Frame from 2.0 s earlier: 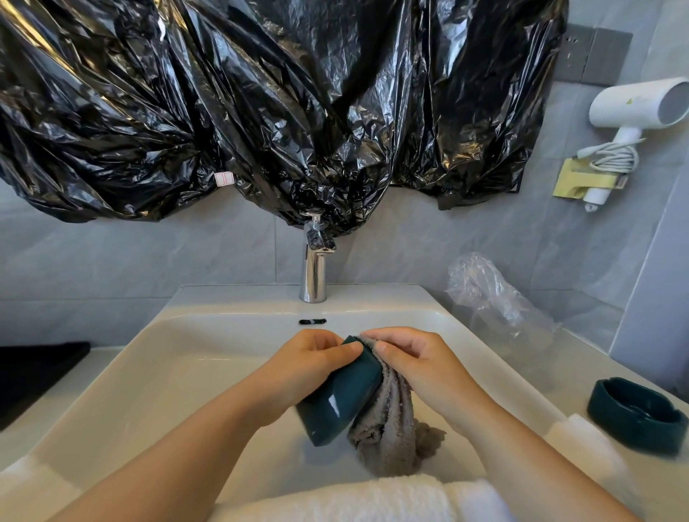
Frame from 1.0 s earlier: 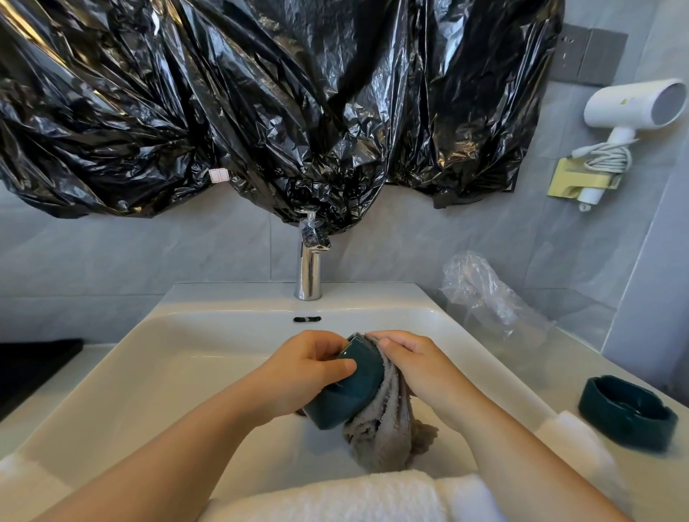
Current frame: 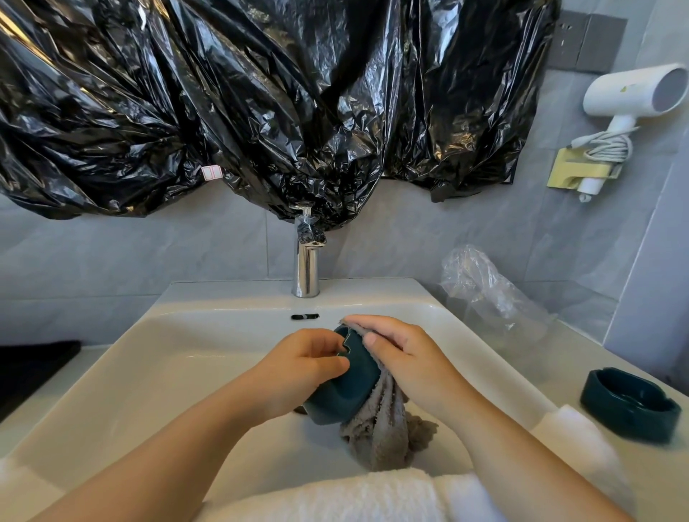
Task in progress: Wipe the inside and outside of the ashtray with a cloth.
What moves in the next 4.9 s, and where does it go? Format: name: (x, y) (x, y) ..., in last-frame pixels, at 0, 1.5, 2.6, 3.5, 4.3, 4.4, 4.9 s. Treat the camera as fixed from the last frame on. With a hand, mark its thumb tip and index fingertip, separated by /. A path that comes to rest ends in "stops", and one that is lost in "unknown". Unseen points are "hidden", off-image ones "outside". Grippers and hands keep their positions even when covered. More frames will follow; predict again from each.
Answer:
dark teal ceramic ashtray: (346, 384) (341, 376) (340, 382) (322, 392) (340, 378) (343, 373) (340, 382)
left hand: (349, 359)/(357, 362) (349, 351)/(354, 353) (350, 357)/(354, 364) (348, 339)/(344, 361) (345, 355)/(355, 357) (342, 357)/(356, 354) (352, 362)/(359, 360)
right hand: (367, 331)/(342, 314) (380, 325)/(357, 316) (378, 329)/(352, 320) (366, 336)/(340, 326) (376, 326)/(349, 319) (385, 325)/(361, 321) (365, 333)/(341, 315)

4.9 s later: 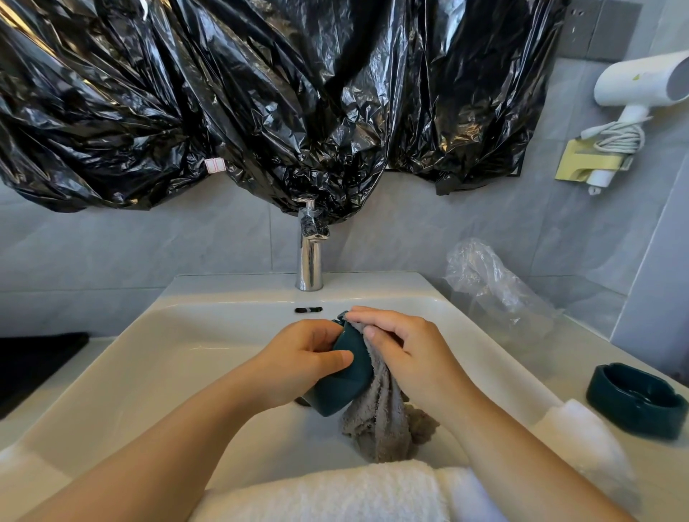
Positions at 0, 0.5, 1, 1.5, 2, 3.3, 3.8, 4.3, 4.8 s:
dark teal ceramic ashtray: (342, 375) (328, 347) (326, 355) (329, 332) (311, 319) (329, 328) (335, 347) (333, 340) (319, 343)
gray cloth: (382, 418) (389, 406) (377, 398) (384, 404) (379, 392) (379, 411) (387, 409) stops
left hand: (355, 354)/(362, 353) (326, 324)/(335, 333) (329, 313)/(339, 328) (306, 289)/(326, 294) (290, 280)/(307, 281) (302, 292)/(325, 292) (323, 307)/(346, 313) (308, 305)/(332, 306) (298, 307)/(312, 309)
right hand: (368, 326)/(344, 307) (390, 322)/(379, 315) (360, 311)/(369, 310) (378, 316)/(377, 320) (378, 308)/(378, 309) (372, 328)/(373, 323) (370, 309)/(369, 298) (368, 318)/(364, 316) (385, 333)/(380, 330)

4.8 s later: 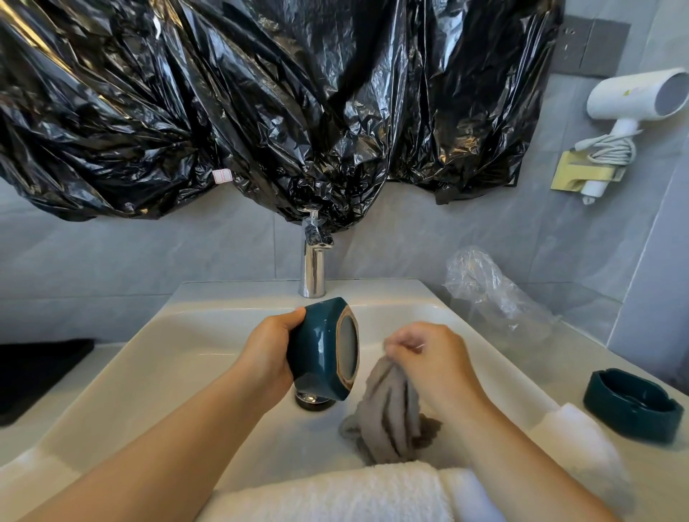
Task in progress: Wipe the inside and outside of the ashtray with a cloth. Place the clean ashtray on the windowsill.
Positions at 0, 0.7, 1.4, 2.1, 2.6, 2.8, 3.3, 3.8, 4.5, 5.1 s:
dark teal ceramic ashtray: (324, 349) (310, 350) (347, 366) hidden hidden hidden outside outside outside outside
gray cloth: (388, 414) (375, 423) (441, 363) outside outside stops
left hand: (304, 313)/(317, 316) (298, 312)/(309, 315) (355, 321)/(351, 328) outside outside outside outside outside outside outside
right hand: (388, 339)/(383, 337) (357, 425)/(388, 408) (444, 337)/(458, 341) outside outside outside outside (583, 473)/(521, 511) (35, 474)/(36, 491) outside/(12, 386)

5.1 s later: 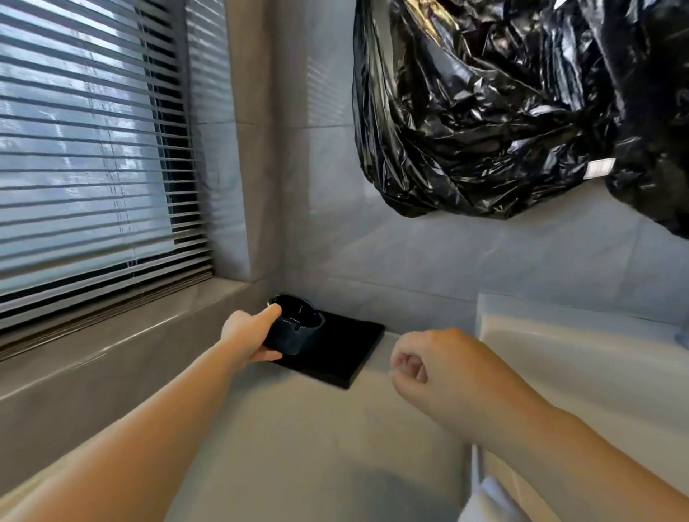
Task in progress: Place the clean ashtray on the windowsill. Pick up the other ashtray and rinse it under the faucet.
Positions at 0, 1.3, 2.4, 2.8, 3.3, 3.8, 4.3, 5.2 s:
left hand: (283, 310)/(269, 325) (303, 343)/(299, 316) outside/(628, 482) unknown
right hand: (397, 368)/(401, 372) (386, 370)/(379, 351) outside unknown

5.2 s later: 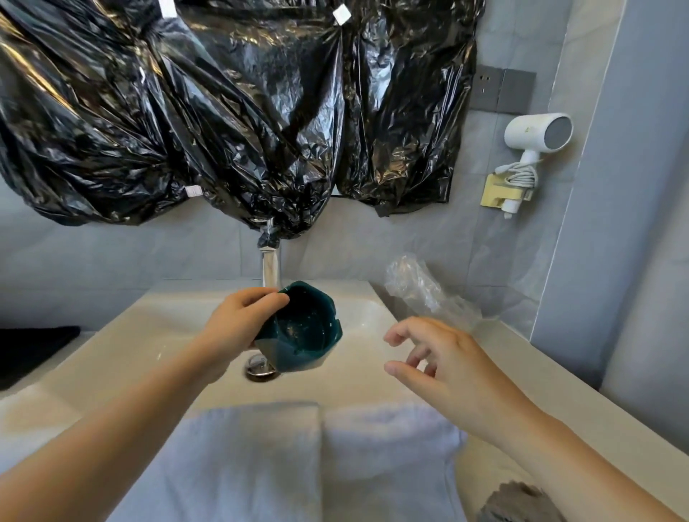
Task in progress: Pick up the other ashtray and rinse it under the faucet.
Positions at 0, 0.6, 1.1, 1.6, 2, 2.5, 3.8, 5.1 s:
dark teal ceramic ashtray: (298, 326) (258, 307) (250, 304) (255, 304) (258, 309) (263, 311) (262, 309) (256, 303)
chrome faucet lever: (267, 224) (267, 224) (268, 221) (267, 213) (267, 214) (264, 207) stops
left hand: (286, 295)/(292, 301) (240, 283)/(237, 296) (233, 276)/(232, 291) (240, 274)/(239, 287) (248, 277)/(246, 291) (255, 278)/(254, 291) (252, 278)/(251, 288) (250, 275)/(243, 286)
right hand: (385, 360)/(383, 343) (314, 270)/(317, 269) (253, 219)/(255, 217) (247, 196)/(256, 205) (254, 192)/(258, 199) (288, 251)/(289, 259) (285, 275)/(284, 294) (279, 298)/(270, 307)

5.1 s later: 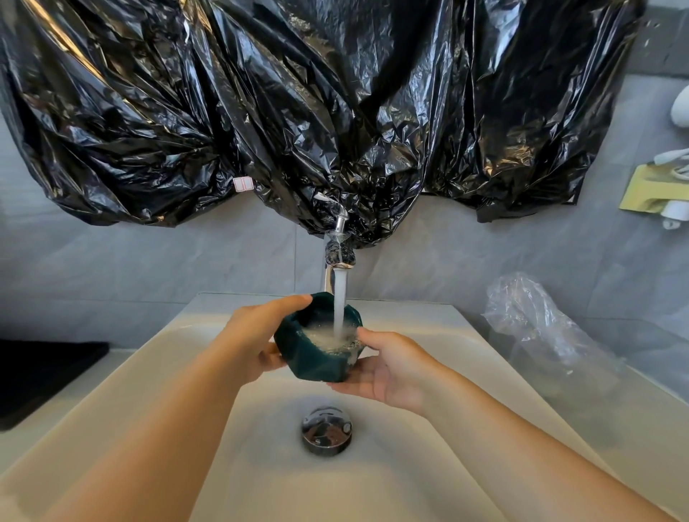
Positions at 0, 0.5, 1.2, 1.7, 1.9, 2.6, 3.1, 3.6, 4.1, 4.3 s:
dark teal ceramic ashtray: (319, 338) (312, 319) (319, 359) (329, 339) (341, 324) (319, 343) (337, 325) (321, 348) (341, 326) (332, 323)
left hand: (315, 301)/(302, 313) (322, 308)/(308, 291) (321, 310)/(300, 329) (338, 302)/(318, 316) (337, 310)/(315, 318) (333, 295)/(313, 303) (346, 317)/(318, 320) (328, 298)/(311, 309) (339, 317)/(316, 327) (322, 302)/(307, 319)
right hand: (351, 334)/(337, 343) (368, 311)/(363, 313) (351, 343)/(342, 354) (360, 344)/(346, 353) (364, 339)/(355, 344) (353, 337)/(340, 343) (360, 341)/(349, 347) (353, 342)/(342, 348) (364, 344)/(352, 349) (356, 338)/(348, 358)

